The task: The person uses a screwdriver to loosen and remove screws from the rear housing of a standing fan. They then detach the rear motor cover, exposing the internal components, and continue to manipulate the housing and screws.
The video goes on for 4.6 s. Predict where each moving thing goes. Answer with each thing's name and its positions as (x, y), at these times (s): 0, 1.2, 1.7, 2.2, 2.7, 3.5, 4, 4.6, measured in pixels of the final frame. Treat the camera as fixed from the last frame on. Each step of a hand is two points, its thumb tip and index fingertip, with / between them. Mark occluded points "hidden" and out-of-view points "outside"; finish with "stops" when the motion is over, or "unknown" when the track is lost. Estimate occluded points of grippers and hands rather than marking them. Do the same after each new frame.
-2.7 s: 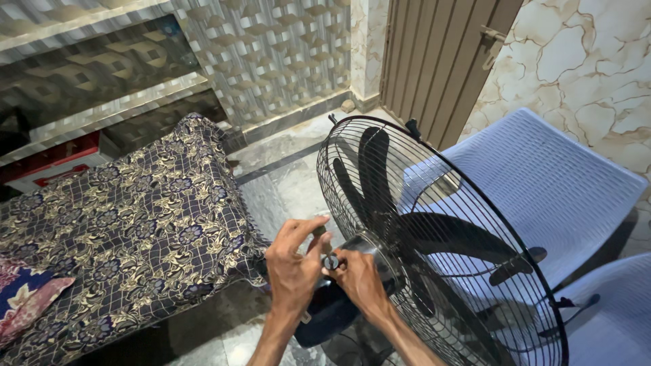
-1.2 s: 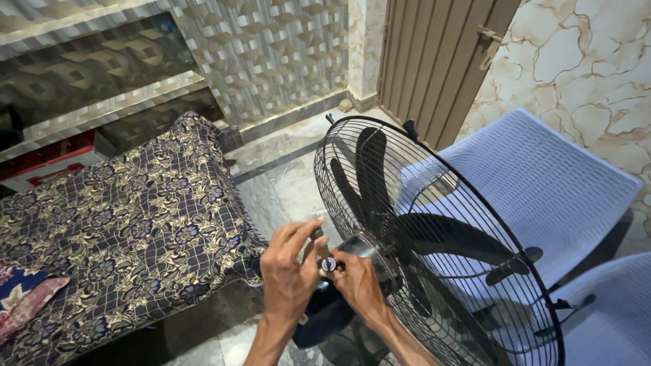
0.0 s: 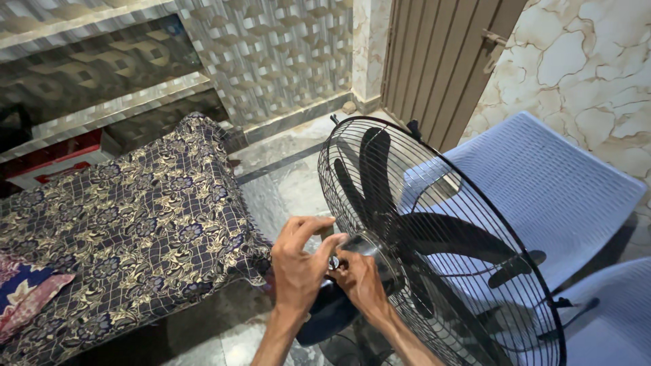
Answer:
left hand: (339, 237)/(330, 219) (340, 234)/(335, 218) (334, 237)/(335, 217) (333, 237)/(334, 215) (325, 230)/(318, 213) (327, 235)/(332, 216) (332, 234)/(331, 214) (331, 233)/(331, 211)

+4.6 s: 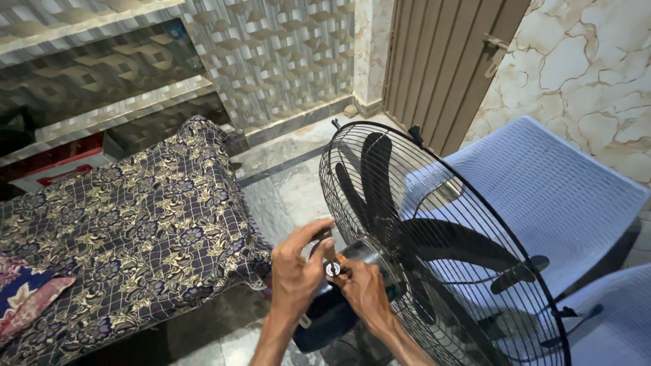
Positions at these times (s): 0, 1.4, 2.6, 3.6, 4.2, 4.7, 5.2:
green-handled screwdriver: (328, 246) (324, 253) hidden hidden hidden (339, 257) (337, 258)
left hand: (330, 241)/(329, 220) (324, 248)/(325, 232) (326, 206)/(328, 243) (321, 208)/(324, 247) (316, 202)/(324, 239) (340, 204)/(334, 244) (325, 210)/(335, 247)
right hand: (336, 273)/(333, 264) (334, 281)/(334, 274) (338, 281)/(340, 279) (337, 282)/(339, 280) (338, 283)/(338, 280) (333, 282)/(339, 282) (336, 282)/(338, 276)

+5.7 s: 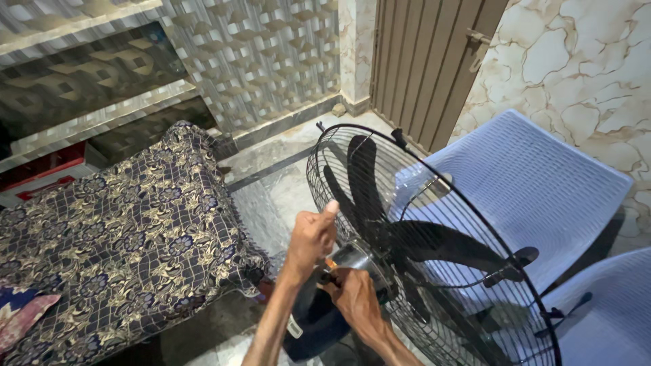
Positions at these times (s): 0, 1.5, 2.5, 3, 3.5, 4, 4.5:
left hand: (330, 204)/(319, 243) (336, 206)/(322, 246) (321, 206)/(322, 242) (320, 207)/(316, 245) (321, 204)/(314, 243) (295, 204)/(311, 239) (312, 201)/(318, 238)
right hand: (323, 283)/(329, 281) (321, 274)/(324, 268) (328, 268)/(323, 264) (325, 271)/(319, 260) (329, 273)/(326, 261) stops

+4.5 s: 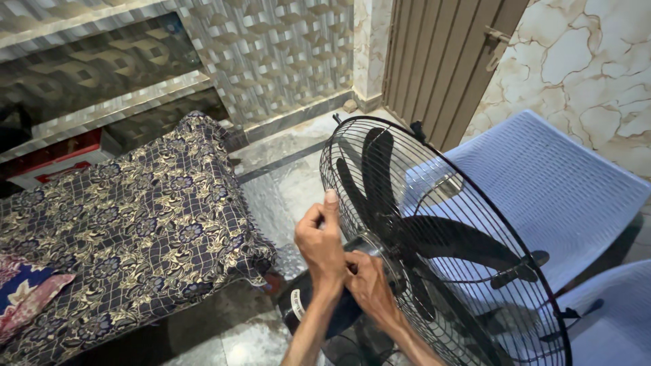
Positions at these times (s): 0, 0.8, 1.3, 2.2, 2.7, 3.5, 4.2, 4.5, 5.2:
pliers with orange-yellow handles: (350, 267) (349, 268) hidden hidden (349, 263) (348, 261) (353, 264) (361, 284) (353, 266)
left hand: (329, 195)/(332, 232) (333, 192)/(330, 232) (336, 193)/(339, 230) (348, 197)/(338, 236) (343, 194)/(335, 233) (341, 192)/(333, 234) (352, 199)/(338, 237) (368, 202)/(341, 239) (365, 203)/(343, 240)

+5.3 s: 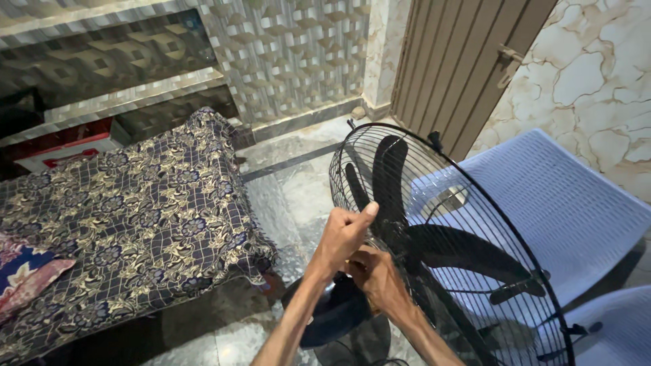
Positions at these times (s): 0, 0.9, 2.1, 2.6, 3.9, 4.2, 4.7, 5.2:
green-handled screwdriver: hidden hidden hidden hidden (346, 244) (340, 238) (332, 239) (329, 240)
left hand: (374, 207)/(350, 243) (353, 205)/(347, 244) (369, 212)/(347, 243) (350, 201)/(342, 234) (349, 221)/(359, 227) (354, 237)/(351, 228) (352, 239)/(340, 220) (352, 240)/(335, 224)
right hand: (346, 266)/(346, 259) (348, 262)/(345, 258) (345, 263)/(344, 257) (346, 260)/(346, 256) (344, 279)/(343, 261) (341, 281)/(342, 259) (338, 282)/(339, 258) (343, 274)/(340, 256)

